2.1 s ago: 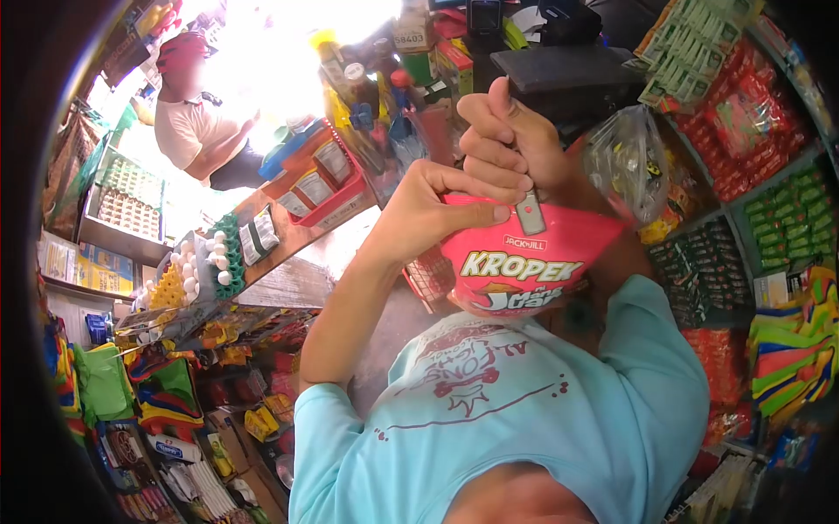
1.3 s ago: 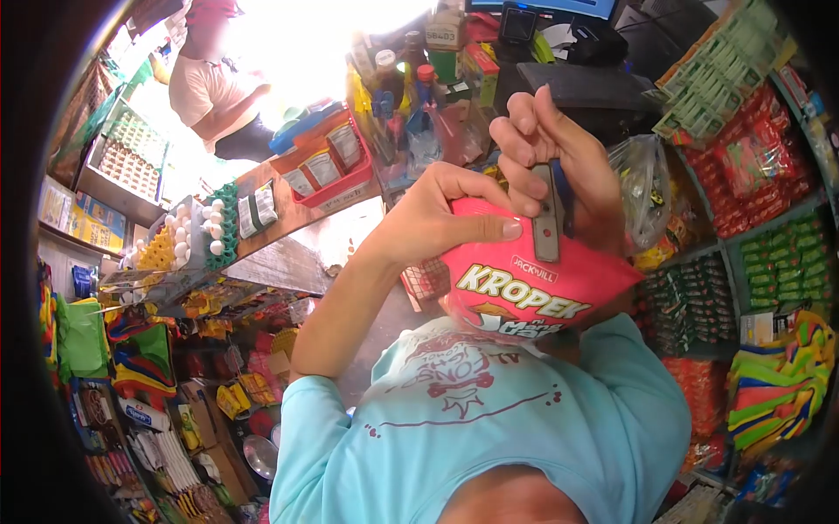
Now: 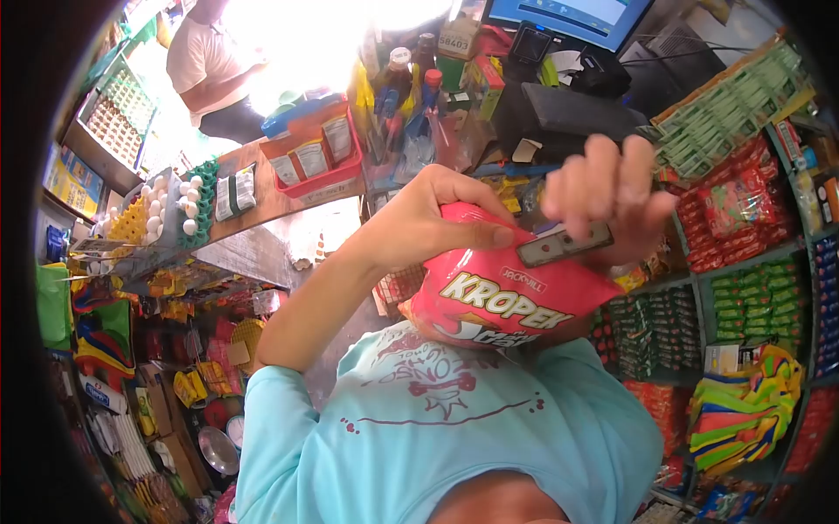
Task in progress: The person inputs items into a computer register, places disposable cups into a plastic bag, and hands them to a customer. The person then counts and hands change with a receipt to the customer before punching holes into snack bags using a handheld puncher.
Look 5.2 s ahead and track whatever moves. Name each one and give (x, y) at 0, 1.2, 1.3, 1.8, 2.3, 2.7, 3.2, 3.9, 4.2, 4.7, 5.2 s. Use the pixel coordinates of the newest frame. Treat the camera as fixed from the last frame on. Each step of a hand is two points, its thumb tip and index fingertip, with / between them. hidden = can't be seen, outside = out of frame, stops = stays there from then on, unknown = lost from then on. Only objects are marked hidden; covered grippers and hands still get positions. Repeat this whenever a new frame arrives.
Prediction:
pink Kropek snack bag: (509, 291) (516, 281) (516, 284) (522, 283) (492, 271) (476, 224) (477, 237) (433, 241) (321, 264) (229, 237) (245, 161)
metal handheld hole puncher: (565, 242) (556, 183) (561, 193) (542, 183) (643, 167) (538, 213) (537, 202) (509, 194) (385, 206) (327, 274) (414, 285)
left hand: (507, 242)/(512, 235) (497, 198)/(505, 197) (498, 200)/(506, 198) (504, 219)/(509, 218) (471, 209)/(475, 205) (472, 185)/(474, 178) (488, 194)/(489, 189) (440, 185)/(441, 183) (332, 220)/(335, 215) (215, 191)/(217, 192) (258, 170)/(236, 159)
right hand: (681, 207)/(624, 203) (593, 196)/(559, 155) (593, 215)/(565, 158) (569, 191)/(538, 148) (670, 146)/(659, 134) (510, 190)/(521, 179) (516, 181)/(519, 169) (482, 178)/(485, 168) (358, 202)/(354, 192) (316, 287)/(307, 264) (400, 293)/(403, 274)

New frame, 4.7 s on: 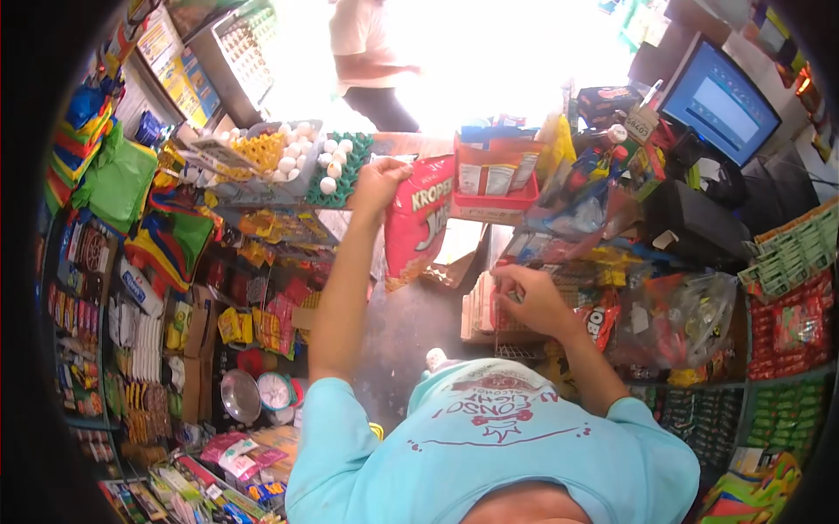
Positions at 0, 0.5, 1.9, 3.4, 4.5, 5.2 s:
pink Kropek snack bag: (417, 219) (419, 150) (432, 169) stops
orange Moby snack bag: (596, 324) (596, 324) (591, 325) (592, 326) (627, 322) (666, 341)
metal handheld hole puncher: (515, 292) (565, 325) hidden (648, 295) (714, 294) (737, 264)
left hand: (412, 168)/(412, 170) (427, 164)/(404, 144) (485, 328)/(489, 319) (593, 286)/(594, 289) (644, 282)/(643, 275) (692, 281)/(690, 294)
right hand: (500, 299)/(498, 276) (551, 328)/(558, 313) (604, 329)/(609, 332) (636, 304)/(638, 300) (699, 304)/(700, 299) (757, 245)/(749, 227)

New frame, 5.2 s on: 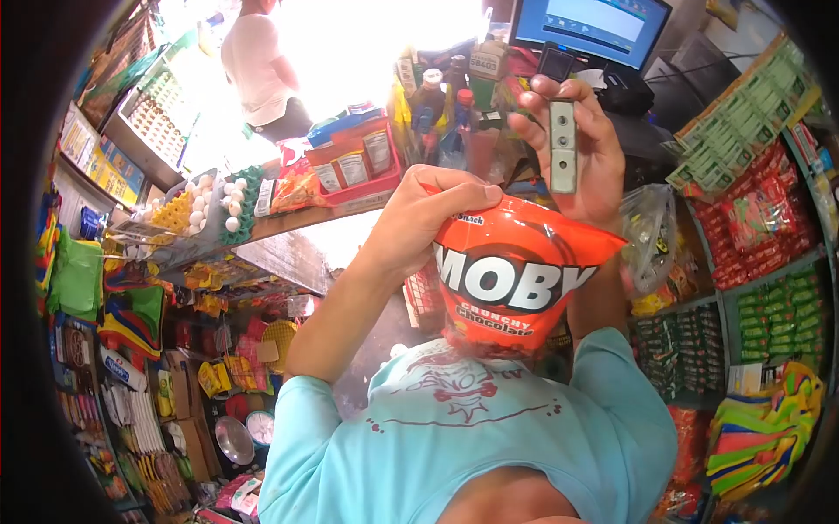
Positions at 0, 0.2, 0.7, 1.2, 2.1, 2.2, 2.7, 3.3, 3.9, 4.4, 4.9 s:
orange Moby snack bag: (509, 278) (530, 293) (549, 303) (549, 299) (558, 287) (560, 287) (575, 279) (580, 268) (591, 266) (583, 253) (604, 247)
metal handheld hole puncher: (562, 147) (559, 179) (573, 220) (571, 227) (577, 230) (579, 231) (593, 220) (599, 210) (610, 208) (610, 211) (625, 196)
left hand: (490, 192)/(496, 209) (517, 199)/(527, 214) (532, 221)/(542, 229) (536, 217)/(545, 222) (542, 248)/(549, 233) (541, 251)/(547, 232) (555, 212)/(560, 214) (562, 200)/(566, 203) (575, 198)/(576, 203) (581, 204)/(586, 202) (593, 199)/(590, 206)
right hand: (585, 109)/(560, 92) (588, 144)/(580, 125) (631, 169)/(604, 174) (630, 127)/(604, 179) (613, 122)/(603, 177) (617, 124)/(606, 178) (632, 131)/(616, 178) (629, 123)/(618, 172) (666, 132)/(645, 183) (618, 129)/(618, 179) (655, 159)/(640, 175)

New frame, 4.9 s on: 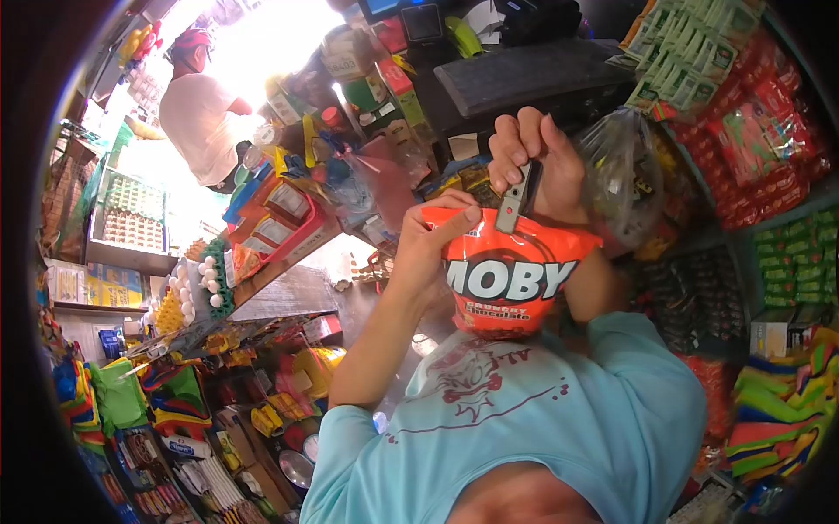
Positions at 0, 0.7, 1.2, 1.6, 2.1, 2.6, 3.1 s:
orange Moby snack bag: (506, 274) (473, 272) (419, 275) (353, 324) (255, 427) (241, 437) (220, 375)
metal handheld hole puncher: (516, 196) (527, 169) hidden hidden hidden hidden hidden
left hand: (476, 213)/(477, 220) (454, 254)/(451, 254) (369, 263)/(373, 266) (312, 316)/(313, 310) (223, 419)/(225, 418) (218, 440)/(216, 436) (240, 391)/(233, 382)
right hand: (554, 118)/(539, 152) (536, 164)/(544, 158) (518, 137)/(524, 129) (464, 193)/(466, 191) (268, 432)/(249, 409) (242, 436)/(231, 425) (227, 376)/(217, 360)

